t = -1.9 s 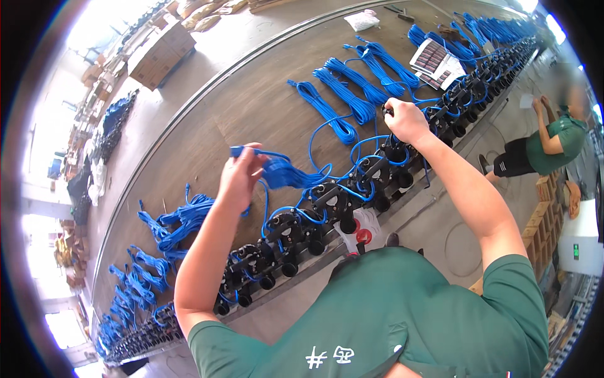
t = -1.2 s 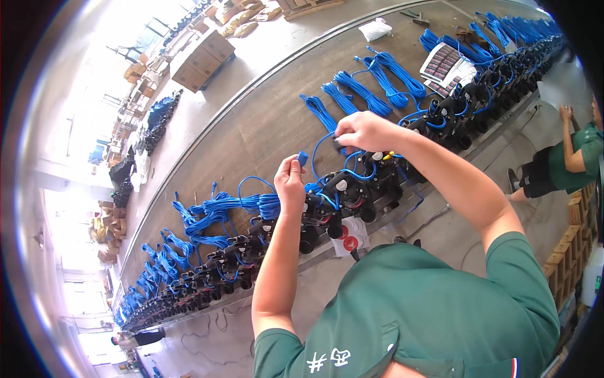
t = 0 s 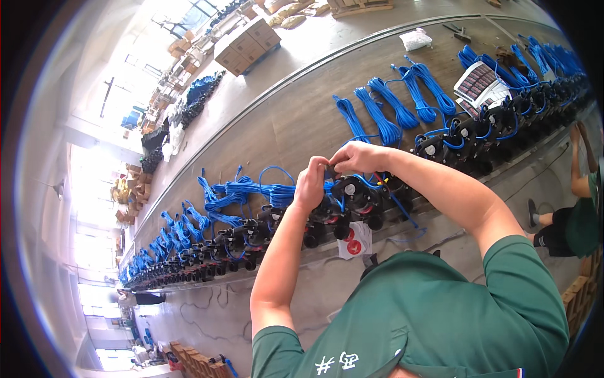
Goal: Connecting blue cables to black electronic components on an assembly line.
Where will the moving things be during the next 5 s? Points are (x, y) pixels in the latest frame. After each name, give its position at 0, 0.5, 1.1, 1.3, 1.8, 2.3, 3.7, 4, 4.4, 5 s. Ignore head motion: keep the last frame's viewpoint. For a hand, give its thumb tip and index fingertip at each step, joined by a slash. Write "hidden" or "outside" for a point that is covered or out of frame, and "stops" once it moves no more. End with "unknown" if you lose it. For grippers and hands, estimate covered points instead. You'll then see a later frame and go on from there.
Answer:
black test socket with red and black wires: (330, 170) (334, 164) (341, 161) (344, 160) (347, 158) (343, 163) (346, 159) (345, 160) (341, 157) hidden
left hand: (322, 164)/(325, 161) (315, 158)/(320, 158) (355, 230)/(353, 227) (359, 228)/(357, 226) (358, 230)/(357, 227) (339, 176)/(334, 164) (356, 232)/(354, 230) (358, 230)/(356, 228) (350, 247)/(347, 242) outside
right hand: (338, 171)/(331, 168) (336, 163)/(331, 157) (344, 158)/(341, 156) (347, 158)/(343, 154) (350, 158)/(345, 152) (349, 159)/(345, 156) (348, 155)/(346, 152) (347, 158)/(344, 153) (346, 151)/(343, 149) (338, 147)/(336, 147)

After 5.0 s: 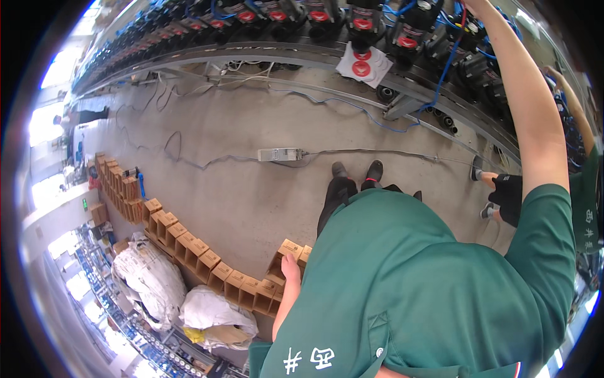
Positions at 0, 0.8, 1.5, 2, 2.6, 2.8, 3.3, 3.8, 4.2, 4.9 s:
left hand: (289, 253)/(293, 257) (252, 265)/(260, 265) (238, 257)/(243, 259) (193, 227)/(197, 227) (182, 215)/(186, 216) (175, 203)/(180, 205) (174, 169)/(177, 168) (195, 162)/(197, 163) (202, 156)/(204, 157) (221, 165)/(222, 165)
right hand: outside (319, 74)/(318, 67) (294, 177)/(298, 170) (225, 177)/(235, 169) (231, 211)/(242, 205) (237, 228)/(249, 223) (249, 246)/(259, 241) (290, 267)/(298, 264) (279, 286)/(277, 287) (337, 277)/(343, 272)

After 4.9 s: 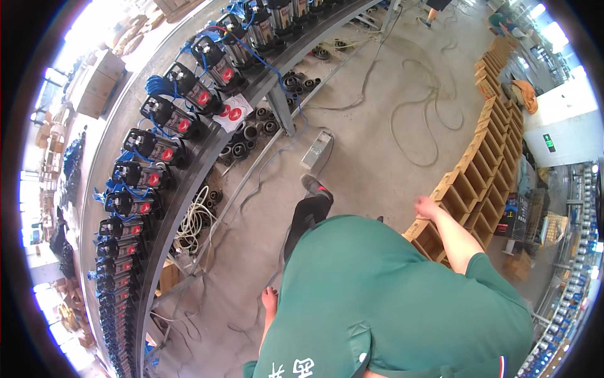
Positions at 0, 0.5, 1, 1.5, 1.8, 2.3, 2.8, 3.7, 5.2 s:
left hand: (269, 287)/(271, 288) (268, 205)/(270, 211) (312, 109)/(308, 113) (351, 20)/(349, 22) outside outside outside outside (440, 154)/(439, 160)
right hand: (416, 206)/(414, 199) (438, 221)/(440, 222) (426, 219)/(427, 224) (438, 82)/(438, 82) (423, 46)/(422, 48) (404, 20)/(402, 22) (393, 16)/(391, 18) (399, 28)/(403, 33) (424, 65)/(423, 66)

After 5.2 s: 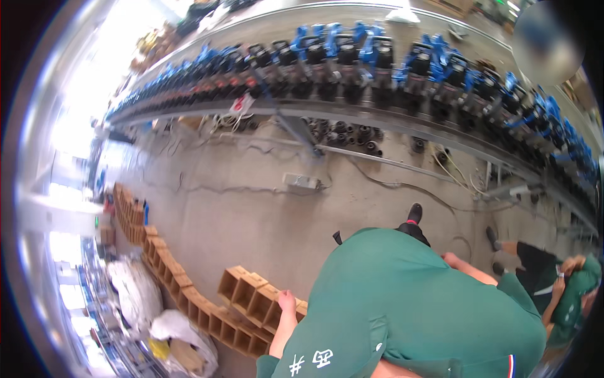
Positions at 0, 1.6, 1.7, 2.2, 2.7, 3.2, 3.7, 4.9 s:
coiled blue cable with plug: hidden (211, 60) (211, 60) (211, 60) (211, 60) (211, 60) (223, 62) (236, 52)
black test socket with red and black wires: hidden hidden hidden (267, 50) (246, 53) (242, 54) (247, 54) (257, 34)
left hand: (291, 290)/(289, 291) (231, 222)/(234, 226) (227, 215)/(230, 218) (224, 225)/(227, 229) (201, 190)/(202, 192) (202, 107)/(205, 106) (243, 58)/(246, 56) (237, 30)/(237, 28)
right hand: (437, 264)/(439, 263) (260, 41)/(263, 36) (262, 41)/(264, 36) (261, 40)/(264, 41) (245, 53)/(250, 56) (242, 55)/(246, 55) (246, 52)/(249, 54) (255, 42)/(255, 43)

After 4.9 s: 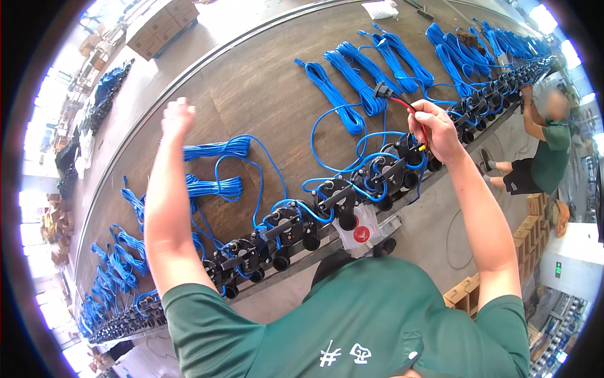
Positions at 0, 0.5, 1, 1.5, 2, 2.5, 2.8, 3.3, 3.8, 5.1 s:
coiled blue cable with plug: (333, 96) (333, 96) (333, 96) (333, 96) (298, 76) (345, 149) (360, 178) (384, 200) (392, 191) (445, 215)
black test socket with red and black wires: (382, 91) (391, 100) (392, 101) (383, 100) (380, 101) (382, 103) (385, 110) (381, 122) (387, 130) (367, 152)
left hand: (192, 108)/(185, 104) (353, 118)/(347, 109) (348, 115)/(340, 123) (342, 106)/(320, 103) (304, 92)/(293, 87) (323, 125)/(316, 115) (344, 114)/(329, 111) (366, 126)/(355, 121) (367, 136)/(362, 127) (368, 159)/(366, 145)
right hand: (418, 113)/(410, 114) (421, 123)/(416, 125) (422, 123)/(418, 125) (415, 122)/(411, 123) (411, 121)/(407, 122) (406, 114)/(394, 107) (401, 120)/(392, 114) (391, 124)/(381, 117) (393, 125)/(383, 123) (464, 201)/(460, 192)

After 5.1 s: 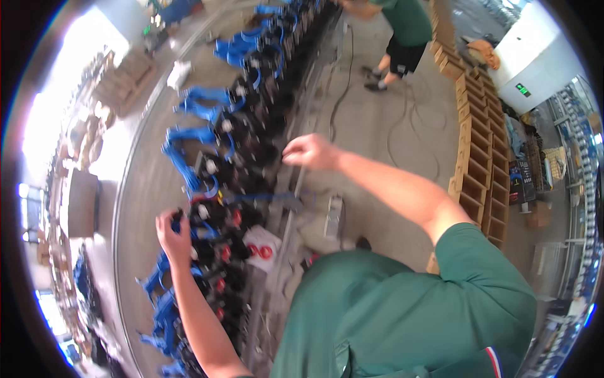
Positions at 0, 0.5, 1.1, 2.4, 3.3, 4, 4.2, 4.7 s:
coiled blue cable with plug: (200, 223) (181, 238) (176, 234) (184, 227) (190, 229) (179, 231) stops
black test socket with red and black wires: (178, 216) (165, 214) (161, 219) (164, 210) (175, 220) (186, 201) (180, 209) (184, 193)
left hand: (183, 219)/(174, 214) (169, 216)/(162, 211) (163, 220)/(157, 215) (170, 212)/(163, 207) (182, 214)/(174, 218) (225, 253)/(218, 251) (259, 249)/(255, 247) (261, 247)/(258, 244)
right hand: (289, 161)/(285, 155) (428, 234)/(431, 238) (435, 250)/(435, 254) (448, 242)/(448, 241) (322, 174)/(318, 166) (189, 208)/(176, 205) (184, 215)/(172, 213) (188, 197)/(180, 202)

